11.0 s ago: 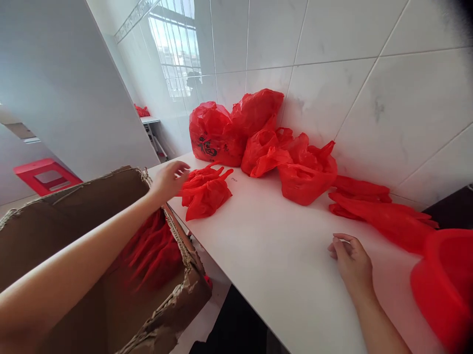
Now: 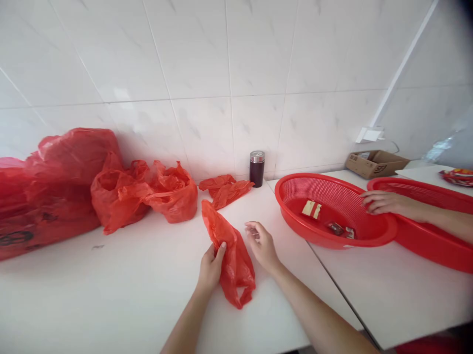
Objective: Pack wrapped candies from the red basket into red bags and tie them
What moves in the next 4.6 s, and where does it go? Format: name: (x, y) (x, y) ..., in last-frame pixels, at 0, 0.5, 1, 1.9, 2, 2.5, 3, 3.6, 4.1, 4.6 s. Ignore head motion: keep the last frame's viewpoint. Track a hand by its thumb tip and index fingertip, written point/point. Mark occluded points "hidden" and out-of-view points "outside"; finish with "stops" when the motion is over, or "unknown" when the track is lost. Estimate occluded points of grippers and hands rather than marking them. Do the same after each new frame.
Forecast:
thin red plastic bag: (231, 256) (229, 251) (230, 248) (217, 296) (213, 300) (235, 288) (247, 287) (255, 282) (236, 277) (235, 274)
handful of yellow and red wrapped candies: (313, 209) (313, 209) (313, 209) (313, 209) (313, 209) (313, 209) (287, 211) (261, 222) (260, 256) (260, 256)
handful of red wrapped candies: (342, 230) (342, 230) (342, 230) (342, 230) (342, 230) (342, 230) (342, 230) (342, 230) (342, 230) (311, 222)
left hand: (228, 241)/(230, 248) (214, 240)/(226, 243) (186, 250)/(189, 247) (205, 274)/(202, 252) (207, 287)/(207, 263) (176, 314)/(181, 301) (192, 286)/(203, 276) (203, 273)/(210, 261) (195, 274)/(203, 270) (197, 278)/(201, 274)
right hand: (247, 232)/(244, 226) (248, 224)/(236, 229) (264, 221)/(260, 221) (222, 282)/(214, 278) (233, 269)/(228, 271) (298, 271)/(268, 255) (273, 199)/(278, 192) (271, 230)/(248, 211) (268, 228)/(254, 219) (319, 237)/(306, 220)

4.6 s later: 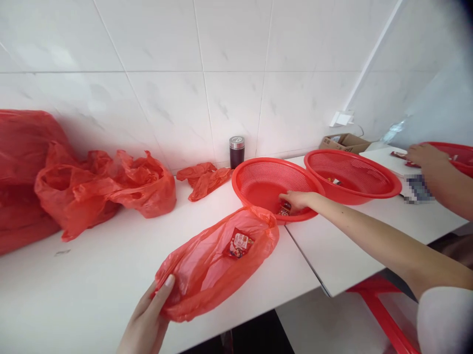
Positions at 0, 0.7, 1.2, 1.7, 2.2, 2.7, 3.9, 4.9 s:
thin red plastic bag: (216, 264) (216, 266) (218, 267) (196, 270) (191, 278) (197, 285) (175, 279) (107, 349)
red plastic basket: (277, 189) (277, 189) (277, 189) (277, 189) (276, 207) (273, 204) (279, 209) (279, 209)
handful of red wrapped candies: (285, 207) (272, 212) (249, 204) (229, 254) (229, 254) (229, 254) hidden hidden
left hand: (175, 277)/(180, 270) (175, 280)/(179, 270) (175, 277)/(184, 270) (150, 286)/(162, 276) (149, 297)/(153, 277) (153, 315)/(154, 294) (85, 236)/(95, 238) (136, 255)/(145, 274)
right hand: (291, 220)/(281, 206) (275, 222)/(271, 219) (245, 214)/(247, 204) (258, 222)/(254, 210) (271, 246)/(257, 235) (278, 226)/(277, 224) (227, 194)/(225, 196) (140, 300)/(118, 302)

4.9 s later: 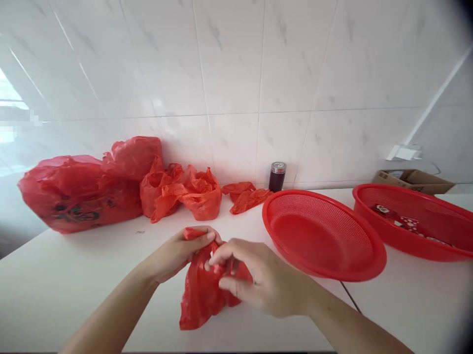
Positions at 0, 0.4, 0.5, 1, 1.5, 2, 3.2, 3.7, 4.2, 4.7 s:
thin red plastic bag: (207, 285) (217, 276) (219, 279) (216, 273) (218, 267) (220, 254) (219, 245) (218, 244) (203, 246) (69, 273)
left hand: (218, 233)/(220, 250) (198, 253)/(212, 250) (199, 247)/(214, 242) (188, 272)/(196, 273) (205, 248)/(207, 256) (208, 243)/(203, 241) (195, 239)/(197, 237) (196, 226)/(197, 218) (198, 233)/(194, 238) (73, 251)/(66, 253)
right hand: (228, 260)/(219, 256) (216, 237)/(207, 231) (214, 241)/(207, 240) (240, 228)/(239, 235) (235, 236)/(233, 239) (239, 229)/(240, 231) (247, 223)/(247, 224) (248, 219)/(245, 222) (247, 220)/(248, 218) (244, 224)/(245, 221)

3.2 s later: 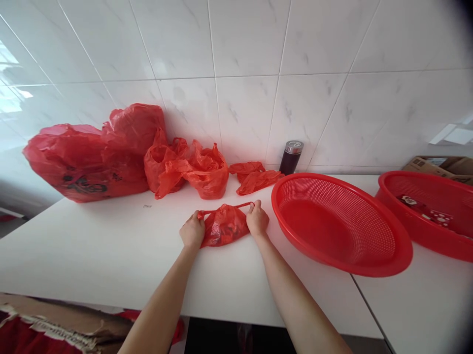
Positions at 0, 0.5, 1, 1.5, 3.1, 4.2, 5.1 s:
thin red plastic bag: (224, 225) (226, 225) (193, 233) (66, 245) hidden (56, 254) (56, 254)
thin red plastic bag: (258, 181) (258, 181) (258, 181) (258, 181) (258, 181) (250, 180) (224, 242)
red plastic basket: (432, 213) (432, 213) hidden hidden outside (311, 216) (332, 214)
left hand: (200, 217)/(202, 215) (201, 205)/(202, 197) (202, 212)/(199, 217) (81, 221)/(75, 222) (273, 224)/(270, 219) (247, 199)/(245, 193) (211, 254)/(202, 238)
right hand: (254, 205)/(253, 206) (255, 202)/(252, 204) (254, 202)/(255, 200) (251, 206)/(252, 203) (467, 236)/outside (349, 254)/(349, 245) (258, 241)/(259, 233)

